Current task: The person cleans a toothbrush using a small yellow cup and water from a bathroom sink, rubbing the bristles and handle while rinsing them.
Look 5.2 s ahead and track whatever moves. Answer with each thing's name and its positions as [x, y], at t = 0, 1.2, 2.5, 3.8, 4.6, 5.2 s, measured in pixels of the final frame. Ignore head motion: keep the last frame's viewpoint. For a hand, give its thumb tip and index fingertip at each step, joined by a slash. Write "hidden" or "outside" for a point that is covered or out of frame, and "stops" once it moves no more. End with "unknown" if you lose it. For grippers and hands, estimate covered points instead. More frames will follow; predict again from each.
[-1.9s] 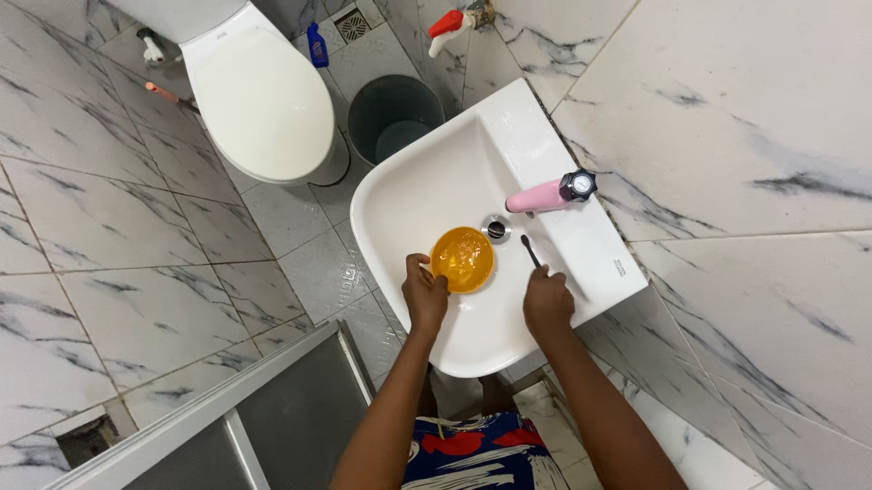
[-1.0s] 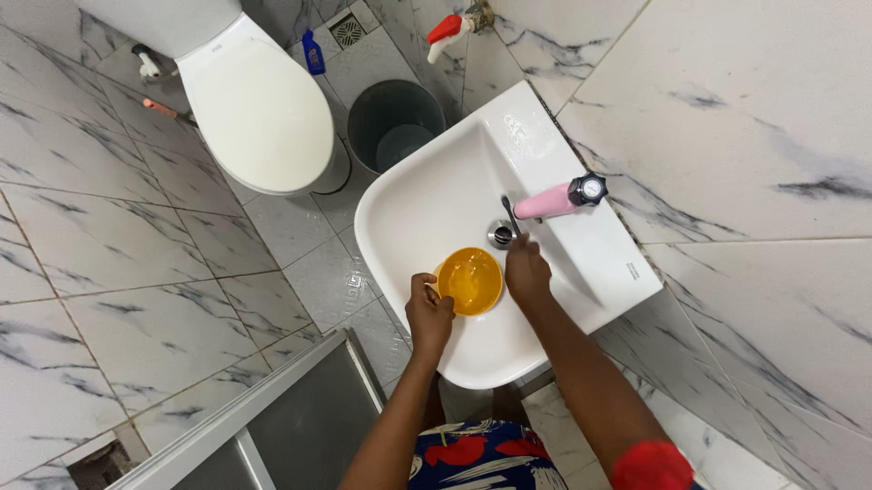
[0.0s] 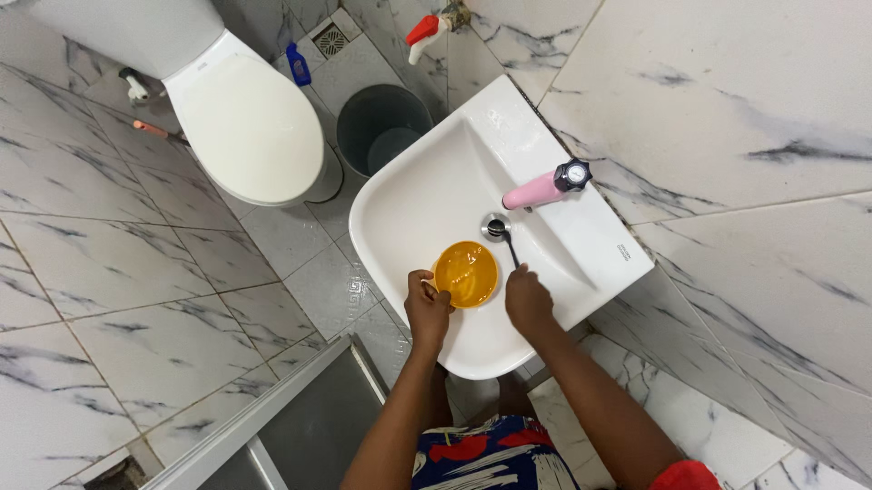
black toothbrush: [512, 249] [496, 256] [515, 244] [505, 251] [529, 239] [521, 254]
right hand: [518, 282]/[527, 266] [501, 284]/[509, 277] [542, 270]/[539, 252] [522, 287]/[522, 275] [537, 263]/[539, 268] [533, 273]/[536, 277]

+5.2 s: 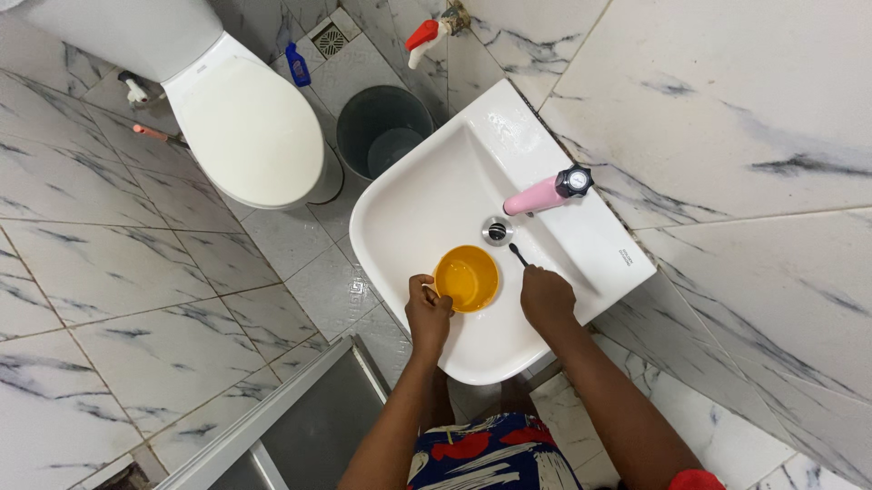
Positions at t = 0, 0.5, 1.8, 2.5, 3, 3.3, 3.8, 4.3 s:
yellow plastic cup: [466, 279] [465, 277] [444, 289] [396, 287] [360, 289] [351, 285] [352, 284] [361, 302]
black toothbrush: [520, 257] [512, 257] [466, 235] [463, 223] [451, 226] [445, 206] [469, 229] [444, 279]
left hand: [447, 300]/[435, 282] [446, 299]/[435, 281] [418, 309]/[410, 290] [369, 310]/[360, 290] [341, 316]/[322, 296] [330, 308]/[319, 290] [329, 307]/[321, 288] [335, 323]/[329, 303]
right hand: [532, 277]/[535, 280] [527, 283]/[527, 279] [491, 271]/[490, 255] [480, 250]/[477, 240] [465, 255]/[462, 234] [459, 239]/[459, 221] [477, 262]/[482, 239] [467, 308]/[462, 283]

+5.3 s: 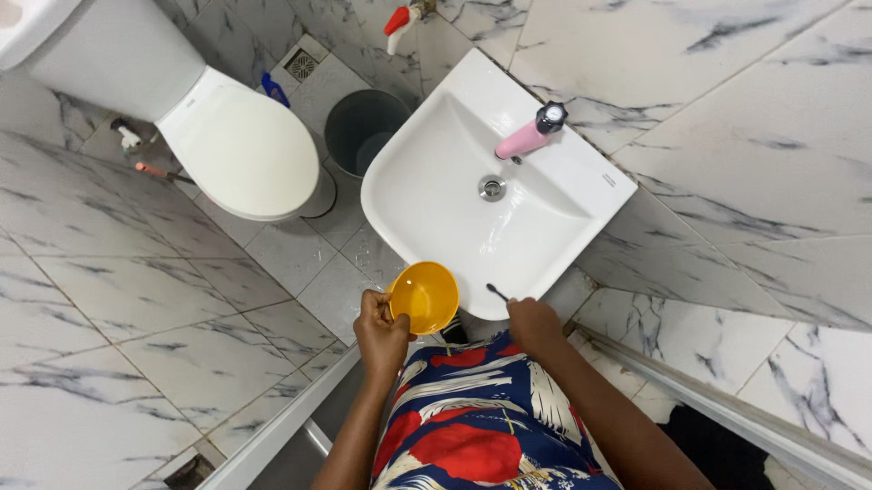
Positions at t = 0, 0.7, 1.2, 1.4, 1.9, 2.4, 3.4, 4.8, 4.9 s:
yellow plastic cup: [424, 298] [492, 299] [535, 264] [544, 253] [559, 228] [562, 183] [515, 235] [428, 188] [429, 188]
black toothbrush: [499, 293] [555, 263] [569, 261] [577, 251] [583, 227] [599, 201] [576, 185] [522, 187] [524, 176]
left hand: [400, 314]/[394, 299] [469, 309]/[463, 294] [511, 269]/[506, 253] [521, 260]/[512, 245] [533, 226]/[532, 211] [537, 194]/[529, 176] [490, 242]/[486, 230] [401, 185]/[399, 170] [402, 185]/[401, 172]
right hand: [517, 311]/[521, 313] [581, 300]/[570, 272] [599, 293]/[587, 267] [606, 287]/[595, 260] [614, 266]/[602, 237] [616, 239]/[612, 215] [596, 225]/[598, 198] [517, 222]/[528, 204] [521, 216]/[532, 194]

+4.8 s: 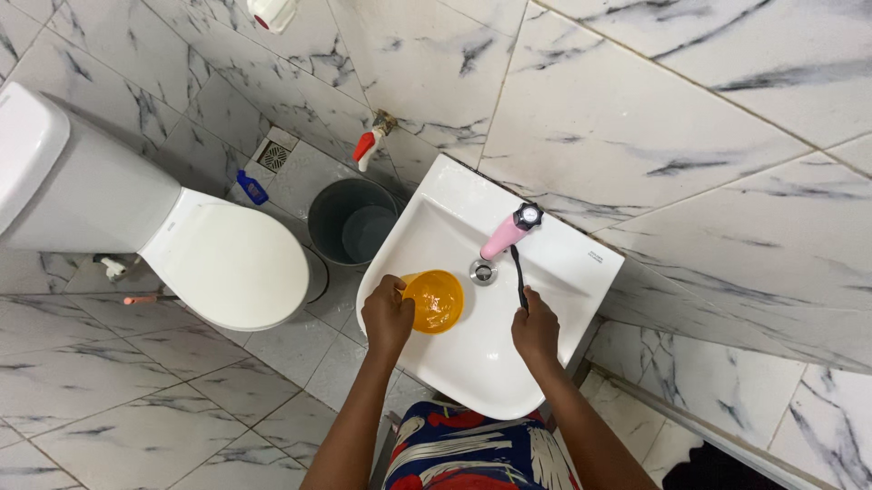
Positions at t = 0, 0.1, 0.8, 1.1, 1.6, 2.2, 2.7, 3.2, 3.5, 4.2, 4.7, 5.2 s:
yellow plastic cup: [432, 301] [432, 299] [389, 281] [391, 293] [399, 289] [404, 301] [404, 299] [396, 297] [395, 297] [387, 293] stops
black toothbrush: [520, 274] [520, 266] [469, 237] [460, 242] [491, 257] [503, 240] [463, 237] [487, 223] [456, 204] [497, 246] [449, 221] [445, 224]
left hand: [405, 302]/[401, 289] [406, 302]/[403, 289] [361, 291]/[356, 278] [363, 300]/[358, 286] [369, 296]/[366, 285] [375, 306]/[373, 294] [373, 307]/[371, 295] [367, 306]/[363, 295] [366, 306]/[362, 294] [358, 303]/[357, 284] stops
right hand: [522, 310]/[529, 288] [525, 307]/[531, 282] [460, 261]/[464, 267] [471, 268]/[482, 267] [512, 275]/[516, 267] [485, 271]/[481, 268] [457, 274]/[454, 268] [472, 252]/[473, 251] [447, 236]/[445, 234] [483, 281]/[475, 280] [453, 256]/[448, 259] [456, 252]/[457, 257]

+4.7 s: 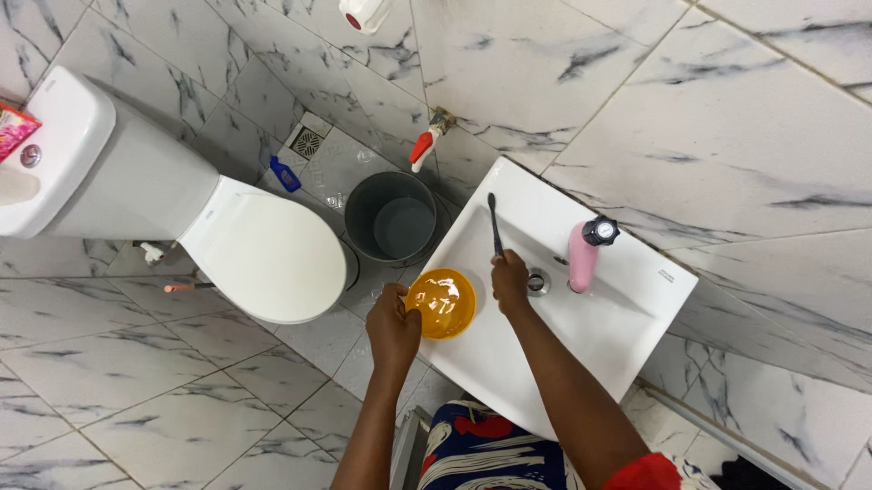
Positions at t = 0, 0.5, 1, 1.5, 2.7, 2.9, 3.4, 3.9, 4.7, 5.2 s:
yellow plastic cup: [440, 304] [436, 307] [437, 308] [444, 311] [483, 337] [497, 351] [532, 364] [546, 371] [564, 373] [568, 372]
black toothbrush: [496, 225] [488, 225] [496, 240] [499, 241] [581, 290] [542, 268] [588, 293] [630, 311] [588, 277] [595, 264]
left hand: [412, 314]/[408, 295] [406, 316]/[404, 297] [409, 318]/[407, 298] [413, 321]/[412, 301] [451, 346]/[451, 327] [466, 358]/[464, 339] [501, 378]/[498, 359] [516, 383]/[513, 366] [535, 386]/[532, 367] [540, 384]/[534, 361]
right hand: [499, 261]/[494, 264] [499, 255]/[500, 260] [507, 269]/[506, 276] [515, 269]/[515, 275] [597, 294]/[601, 289] [565, 292]/[562, 284] [598, 311]/[604, 313] [655, 338]/[652, 332] [619, 289]/[615, 289] [622, 272]/[616, 271]

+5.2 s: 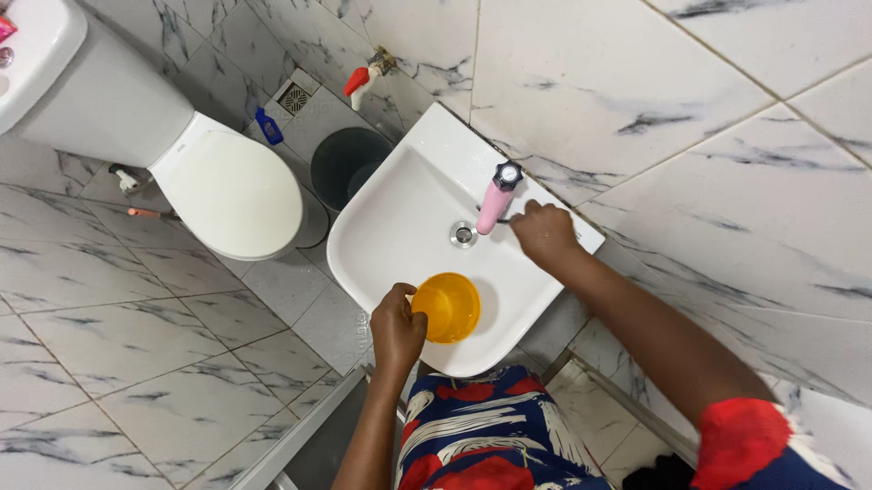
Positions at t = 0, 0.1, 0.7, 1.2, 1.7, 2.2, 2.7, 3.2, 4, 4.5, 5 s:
yellow plastic cup: [446, 308] [446, 306] [453, 309] [455, 306] [455, 306] [448, 303] [426, 293] [417, 288] [408, 282] [399, 286] [395, 290]
black toothbrush: [503, 220] [525, 248] [553, 274] [555, 269] [525, 221] [479, 215] [489, 218] [496, 227] [480, 219] [484, 230] [474, 221]
left hand: [416, 314]/[415, 292] [417, 314]/[415, 292] [424, 315]/[424, 292] [425, 313]/[424, 291] [426, 311]/[425, 289] [417, 308]/[417, 285] [398, 299]/[397, 276] [387, 290]/[389, 270] [378, 285]/[380, 264] [370, 288]/[373, 266] [367, 294]/[370, 273]
right hand: [526, 230]/[523, 230] [546, 243]/[543, 245] [576, 260]/[572, 259] [574, 257]/[574, 257] [553, 245]/[540, 226] [511, 246]/[504, 230] [519, 253]/[515, 238] [518, 251]/[517, 242] [510, 246]/[507, 233] [504, 260]/[507, 251] [496, 246]/[498, 246]

